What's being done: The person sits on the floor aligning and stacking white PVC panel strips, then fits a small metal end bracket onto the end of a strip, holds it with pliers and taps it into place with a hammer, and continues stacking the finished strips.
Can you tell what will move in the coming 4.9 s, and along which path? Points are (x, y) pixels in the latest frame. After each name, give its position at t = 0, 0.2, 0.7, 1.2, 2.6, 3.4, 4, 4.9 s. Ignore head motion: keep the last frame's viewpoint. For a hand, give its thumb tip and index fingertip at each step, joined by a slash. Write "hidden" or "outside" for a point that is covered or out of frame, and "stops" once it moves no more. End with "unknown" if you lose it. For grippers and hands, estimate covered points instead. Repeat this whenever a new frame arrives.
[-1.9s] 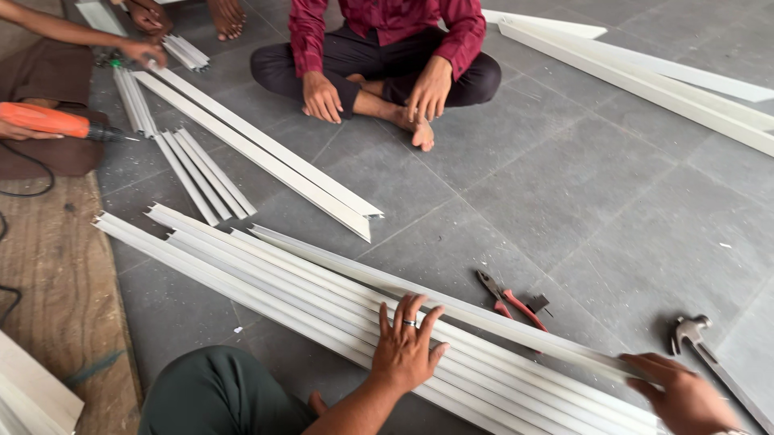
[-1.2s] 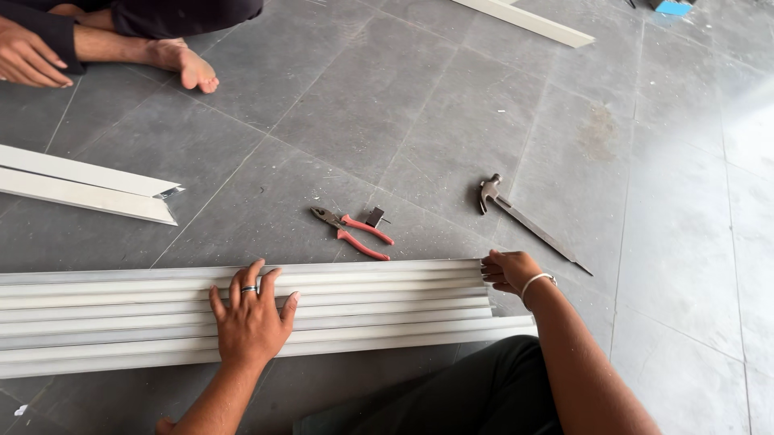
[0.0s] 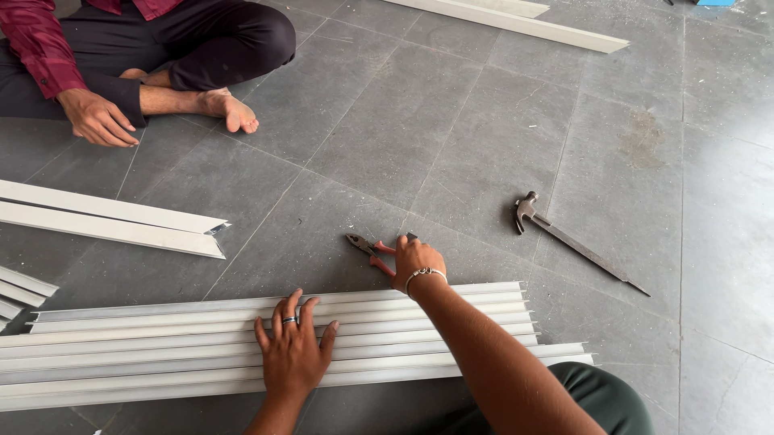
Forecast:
red-handled pliers: (376, 254) (386, 247) outside (628, 272) (576, 287) (531, 272) (544, 274) (576, 265)
small metal end bracket: (411, 237) (411, 237) (411, 237) (411, 237) (437, 328) (478, 279) (487, 278) (488, 278)
white PVC strip: (276, 303) (276, 303) (276, 303) (276, 303) (276, 303) (294, 305) (296, 301) (299, 300)
left hand: (337, 319)/(312, 295) (339, 316)/(313, 293) (376, 312)/(350, 277) (372, 304)/(351, 277) (466, 332)/(450, 322) (487, 291)/(473, 272) (493, 287)/(485, 271) (492, 287)/(482, 272)
right hand: (394, 278)/(405, 244) (406, 273)/(411, 245) outside/(746, 355) (598, 300)/(598, 271) (562, 301)/(556, 288) (524, 291)/(512, 278) (536, 289)/(524, 273) (564, 282)/(557, 261)

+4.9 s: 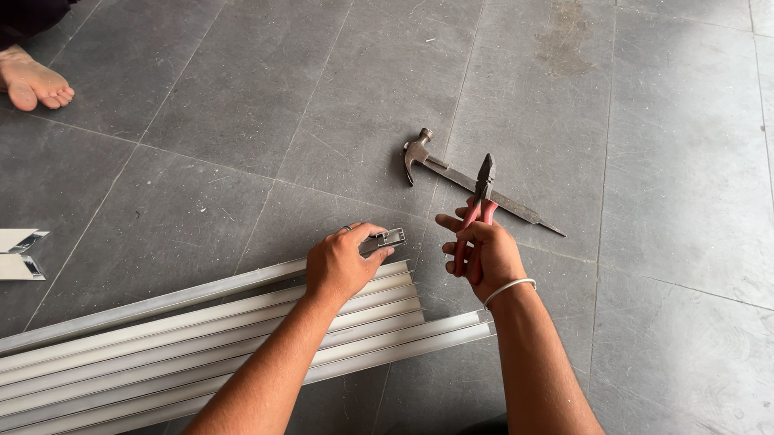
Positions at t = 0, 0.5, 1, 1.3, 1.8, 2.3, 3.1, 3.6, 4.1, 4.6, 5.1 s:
red-handled pliers: (476, 213) (475, 212) (473, 217) (458, 212) (459, 219) (441, 220) (472, 233) (481, 258) stops
small metal end bracket: (388, 239) (390, 238) (391, 238) (392, 237) (394, 237) (394, 238) (387, 230) (392, 230) (393, 257) (388, 253) (397, 250)
white PVC strip: (193, 319) (193, 319) (193, 319) (193, 319) (193, 319) (193, 319) (193, 319) (193, 319) (193, 319) (204, 306) (205, 305)
left hand: (390, 251)/(379, 234) (392, 250)/(380, 235) (393, 250)/(380, 233) (394, 249)/(382, 233) (396, 250)/(382, 234) (398, 250)/(384, 233) (396, 241)/(381, 223) (398, 241)/(387, 221) (397, 272)/(383, 251) (390, 266)/(376, 247) (398, 264)/(384, 247)
right hand: (463, 236)/(461, 209) (460, 236)/(458, 210) (460, 239)/(458, 216) (450, 248)/(451, 226) (453, 251)/(458, 228) (449, 257)/(459, 231) (476, 257)/(500, 244) (401, 243)/(415, 211) (429, 234)/(436, 217) (423, 253)/(416, 244) (419, 254)/(412, 241)

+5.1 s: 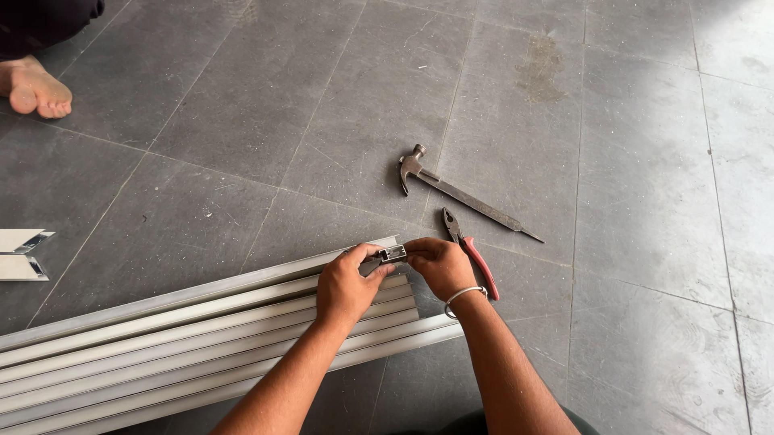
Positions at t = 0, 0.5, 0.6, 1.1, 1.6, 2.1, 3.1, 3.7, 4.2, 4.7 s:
red-handled pliers: (468, 249) (468, 249) (468, 249) (468, 249) (468, 249) (468, 249) (468, 249) (463, 247) (462, 235) (440, 222)
right hand: (411, 259)/(404, 247) (402, 265)/(397, 247) (399, 265)/(396, 247) (399, 260)/(396, 244) (439, 239)/(439, 221) (441, 237)/(443, 222) (449, 235)/(453, 224) (442, 268)/(476, 246) (466, 231)/(456, 238) (450, 258)/(459, 230)

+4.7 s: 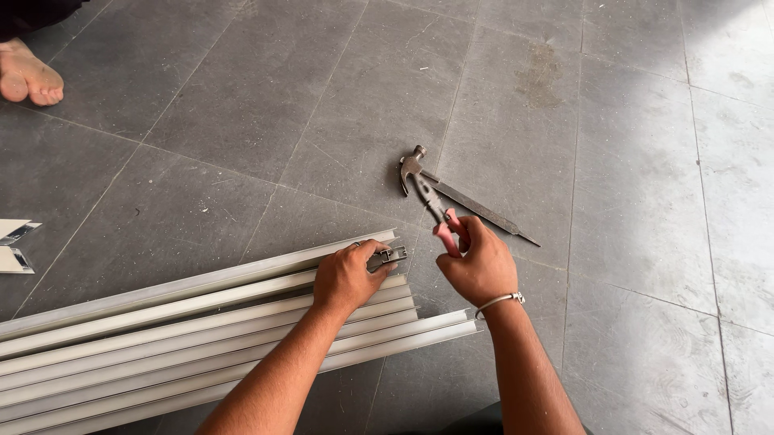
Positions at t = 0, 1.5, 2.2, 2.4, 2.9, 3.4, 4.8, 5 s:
red-handled pliers: (444, 225) (448, 235) (346, 198) (199, 174) (33, 151) (33, 151) hidden hidden
small metal end bracket: (392, 255) (382, 272) (386, 274) (387, 273) (390, 269) (377, 262) (385, 265) (386, 266)
white PVC strip: (193, 304) (175, 300) stops
white PVC strip: (193, 325) (153, 334) (118, 342) (111, 342) (160, 329) (184, 318) (183, 313) (191, 313)
left hand: (395, 267)/(383, 252) (387, 281)/(377, 261) (397, 280)/(387, 265) (391, 275)/(381, 262) (392, 279)/(383, 262) (382, 274)/(370, 255) stops
right hand: (448, 260)/(457, 233) (434, 250)/(432, 237) (350, 206)/(368, 201) (207, 179)/(176, 163) (424, 245)/(426, 236) (394, 264)/(402, 264) (453, 231)/(462, 207) (455, 232)/(482, 202)

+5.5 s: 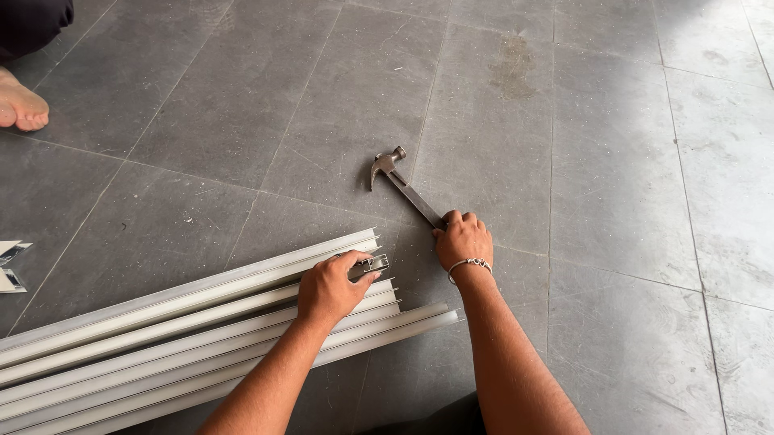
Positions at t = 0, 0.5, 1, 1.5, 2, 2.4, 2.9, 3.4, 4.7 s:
claw hammer: (424, 208) (445, 179) (492, 184) (437, 249) (388, 224) (340, 110) (447, 281) (446, 281) (437, 255)
white PVC strip: (187, 321) (188, 322) (184, 323) (182, 322) (90, 346) (124, 337) (160, 327) (166, 323) (157, 328)
left hand: (377, 276)/(365, 257) (379, 275)/(367, 257) (380, 276)/(368, 260) (380, 276)/(368, 261) (386, 272)/(375, 254) (387, 264)/(377, 246) (379, 274)/(364, 257) (379, 274)/(365, 260) (373, 269)/(357, 254)
right hand: (433, 224)/(446, 214) (441, 201)/(451, 223) (475, 197)/(484, 220) (427, 255)/(447, 278) (391, 218)/(386, 252) (363, 134)/(324, 140) (422, 278)/(448, 290) (423, 275)/(446, 289) (447, 237)/(415, 268)

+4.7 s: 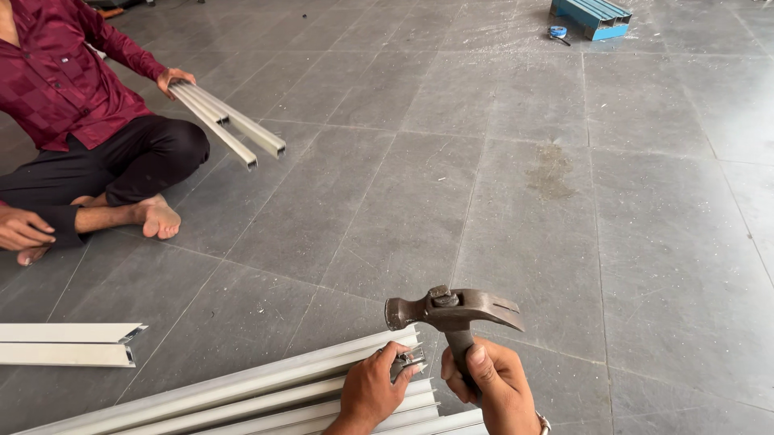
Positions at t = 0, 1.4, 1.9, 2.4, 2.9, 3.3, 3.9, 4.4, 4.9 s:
claw hammer: (466, 360) (490, 329) (491, 330) (487, 331) stops
small metal end bracket: (410, 359) (413, 387) (411, 382) (414, 377) stops
white PVC strip: (248, 427) (230, 433) (231, 433) (233, 429) (231, 423) (233, 425) (223, 432) (232, 429) (233, 425)
left hand: (417, 369)/(403, 353) (413, 396)/(402, 381) (414, 390)/(401, 371) (410, 392)/(405, 370) (404, 381)/(397, 366) (413, 386)/(396, 369) (412, 390)/(395, 381) (409, 385)/(401, 369) (409, 390)/(399, 365)
right hand: (479, 341)/(451, 372) (464, 321)/(468, 327) (463, 323)/(468, 328) (458, 325)/(465, 332) (459, 326)/(466, 334) (456, 327)/(464, 334) stops

